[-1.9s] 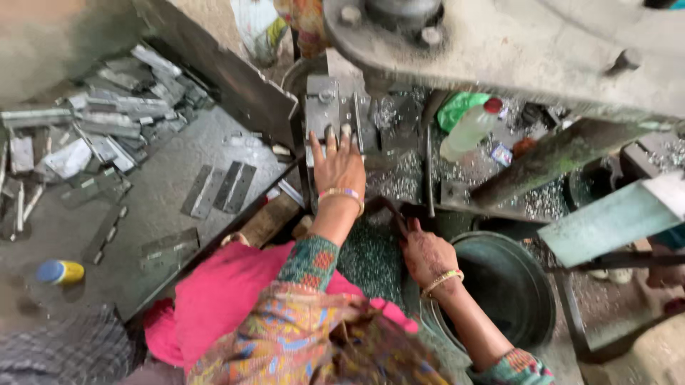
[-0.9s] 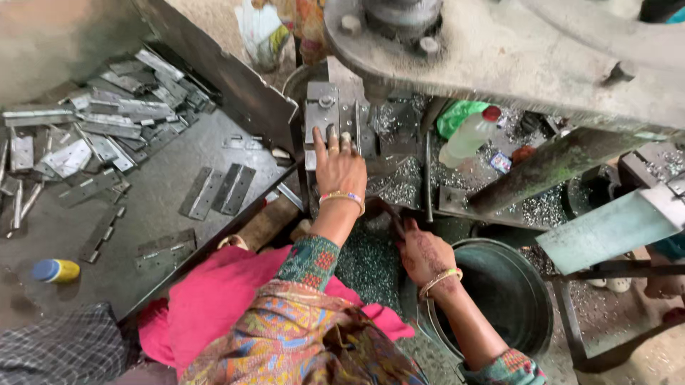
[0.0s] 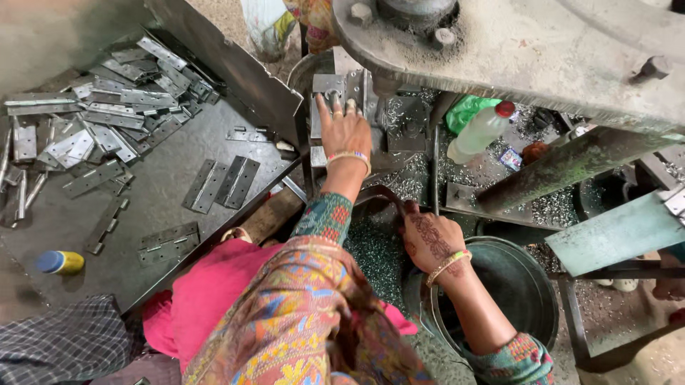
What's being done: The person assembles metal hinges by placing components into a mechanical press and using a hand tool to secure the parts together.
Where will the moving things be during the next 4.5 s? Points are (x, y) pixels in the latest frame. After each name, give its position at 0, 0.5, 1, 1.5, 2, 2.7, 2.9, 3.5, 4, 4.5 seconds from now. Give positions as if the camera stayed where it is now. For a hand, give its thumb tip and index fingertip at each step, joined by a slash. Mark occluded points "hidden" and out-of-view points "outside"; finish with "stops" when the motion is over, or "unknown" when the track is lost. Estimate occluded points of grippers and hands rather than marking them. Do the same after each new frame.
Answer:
bent metal press lever: (398, 205) (399, 208) (387, 203) (389, 201) (392, 199) (400, 209) (399, 204) (398, 189) (396, 196) (398, 206)
dark steel hinge: (238, 182) (238, 182) (238, 182) (242, 168) (246, 168) (363, 144) (362, 135) (365, 116) (359, 125) (358, 112)
left hand: (359, 127)/(356, 122) (364, 133)/(362, 125) (238, 180)/(231, 179) (254, 183)/(226, 156) (244, 182)/(230, 177) (377, 176)/(371, 151) (364, 160)/(356, 140) (373, 144)/(355, 128) (361, 165)/(353, 136) (359, 148)/(352, 131)
right hand: (409, 236)/(417, 223) (408, 234)/(413, 218) (390, 227)/(401, 209) (395, 227)/(403, 201) (394, 222)/(401, 199) (392, 231)/(404, 211) (397, 230)/(409, 206) (404, 223)/(410, 208) (409, 228)/(414, 213) (410, 232)/(414, 218)

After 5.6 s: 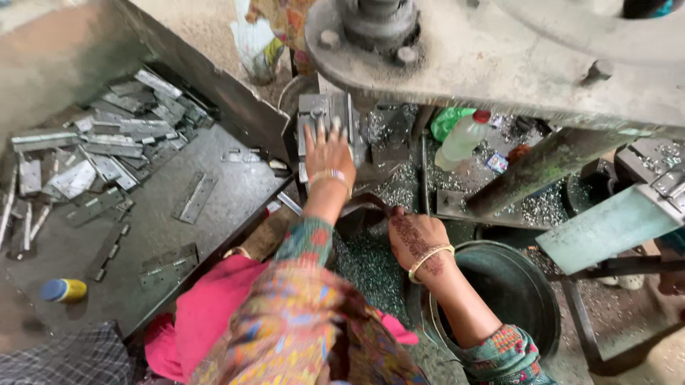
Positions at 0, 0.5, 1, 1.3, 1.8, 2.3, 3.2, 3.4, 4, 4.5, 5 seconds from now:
bent metal press lever: (386, 209) (391, 214) (390, 216) (394, 237) (390, 244) (390, 239) (380, 222) (368, 214) (358, 200) (363, 203) (382, 229)
dark steel hinge: (345, 118) (368, 134) (349, 150) (348, 148) (337, 136) (340, 125) (340, 119) stops
steel hinge with loose pin: (195, 197) (195, 197) (195, 197) (195, 197) (195, 197) (195, 197) (195, 197) (195, 197) (223, 206) (228, 208) (341, 170)
left hand: (350, 151)/(344, 133) (371, 156)/(370, 142) (369, 181)/(345, 157) (349, 179)/(340, 162) (347, 169)/(336, 153) (345, 160)/(339, 145) (274, 168)/(270, 158) (207, 219)/(192, 218) (222, 196)/(199, 189) (225, 204)/(221, 197) (353, 209)/(362, 182)
right hand: (401, 237)/(406, 229) (399, 237)/(404, 234) (400, 245)/(404, 230) (405, 271)/(409, 242) (397, 264)/(402, 242) (397, 262)/(403, 237) (382, 233)/(392, 204) (371, 203)/(383, 187) (371, 193)/(379, 183) (366, 203)/(377, 191) (379, 242)/(388, 213)

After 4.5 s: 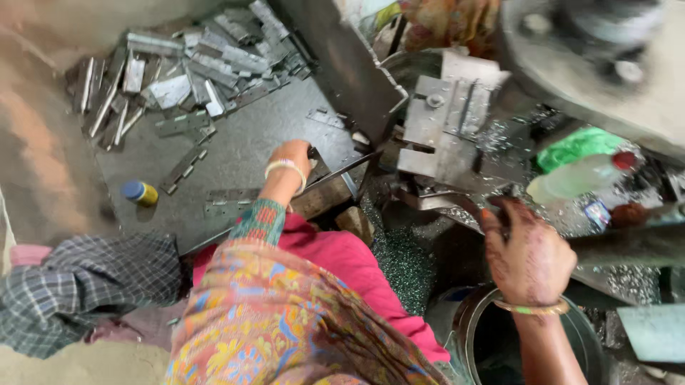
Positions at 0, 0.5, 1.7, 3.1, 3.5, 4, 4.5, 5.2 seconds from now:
bent metal press lever: (477, 213) (477, 243) (471, 249) (471, 252) (469, 244) (477, 223) (475, 224) (479, 228)
steel hinge with loose pin: (314, 163) (460, 167) (467, 145) (469, 114) (474, 100) (470, 135) (472, 160) (483, 165)
left hand: (310, 158)/(308, 149) (451, 212)/(472, 187) (450, 182)/(447, 160) (454, 139)/(454, 128) (458, 133)/(459, 118) (451, 170)/(456, 149) (463, 187)/(476, 178) (471, 179)/(470, 165)
right hand: (485, 216)/(498, 206) (473, 258)/(491, 231) (470, 285)/(480, 259) (474, 276)/(489, 249) (471, 278)/(486, 254) (484, 255)/(488, 250) stops

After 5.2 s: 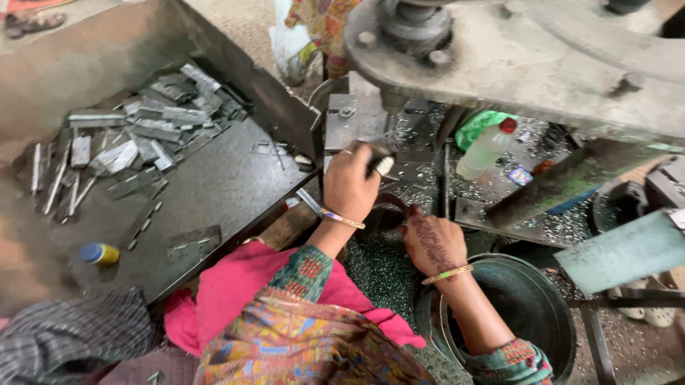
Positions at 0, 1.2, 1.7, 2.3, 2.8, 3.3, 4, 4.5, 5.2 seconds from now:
bent metal press lever: (405, 210) (428, 196) stops
steel hinge with loose pin: (380, 153) (301, 206) (303, 198) (252, 214) (246, 223) (240, 229) (249, 225) (245, 227) (245, 233)
left hand: (377, 167)/(373, 155) (299, 242)/(302, 234) (305, 250)/(295, 226) (260, 232)/(259, 223) (258, 234)/(254, 223) (251, 229)/(244, 221) (256, 233)/(250, 220) (256, 232)/(248, 219) (242, 233)/(245, 225)
right hand: (410, 234)/(416, 230) (347, 193)/(343, 193) (342, 193)/(341, 198) (268, 206)/(271, 207) (258, 221)/(255, 216) (259, 239)/(264, 234) (258, 230)/(267, 229) (261, 235)/(269, 230) (287, 215)/(294, 211)

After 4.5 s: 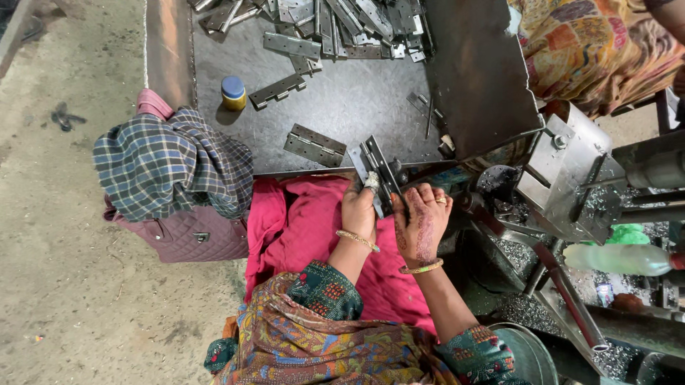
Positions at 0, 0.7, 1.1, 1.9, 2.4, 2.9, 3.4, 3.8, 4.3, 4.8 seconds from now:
steel hinge with loose pin: (376, 174) (366, 178) (359, 177) (359, 173) (350, 184) (350, 183) (358, 183) (366, 191) (355, 196) (376, 206)
thin metal hinge pin: (429, 118) (429, 118) (428, 111) (430, 189) (409, 240) (394, 250) (399, 248) (407, 248) (408, 255) (413, 251)
left hand: (374, 185)/(374, 167) (366, 176)/(369, 170) (362, 175)/(359, 166) (359, 163)/(369, 161) (347, 170)/(363, 170) (347, 170)/(362, 164) (359, 174)/(367, 176) (372, 180)/(376, 188) (360, 182)/(364, 192) (390, 199)/(385, 206)
right hand: (396, 198)/(405, 199) (417, 194)/(420, 194) (422, 133)/(436, 135) (413, 226)/(407, 219) (400, 266)/(393, 262) (394, 285)/(388, 271) (398, 273)/(399, 268) (398, 262)/(402, 257) (401, 267)/(402, 267) (402, 254)/(404, 252)

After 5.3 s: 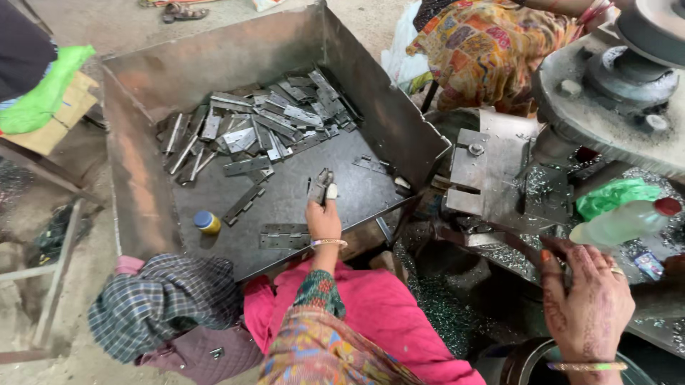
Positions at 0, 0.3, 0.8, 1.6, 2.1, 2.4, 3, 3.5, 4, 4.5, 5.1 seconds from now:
bent metal press lever: (530, 250) (526, 243) (538, 259) (538, 259) (538, 259) (538, 259) (521, 259) (523, 286) (520, 286) (519, 288) (522, 266)
steel hinge with loose pin: (320, 188) (331, 193) (408, 230) (448, 269) (447, 265) (512, 202) (507, 193) (508, 189) (509, 189) (505, 178) (513, 150)
left hand: (334, 196)/(329, 195) (342, 190)/(335, 189) (412, 243)/(417, 242) (434, 273)/(440, 265) (443, 246)/(443, 252) (504, 232)/(503, 205) (523, 231)/(497, 195) (501, 215)/(494, 198) (495, 215)/(492, 204) (494, 212)/(491, 193) (499, 188)/(498, 172)
right hand: (539, 256)/(548, 246) (538, 246)/(545, 243) (420, 280)/(429, 238) (484, 301)/(461, 274) (478, 310)/(477, 274) (533, 285)/(552, 251) (537, 310)/(543, 265) (527, 320)/(540, 277) (520, 321)/(533, 286) (522, 318)/(535, 283) (528, 309)/(538, 272)

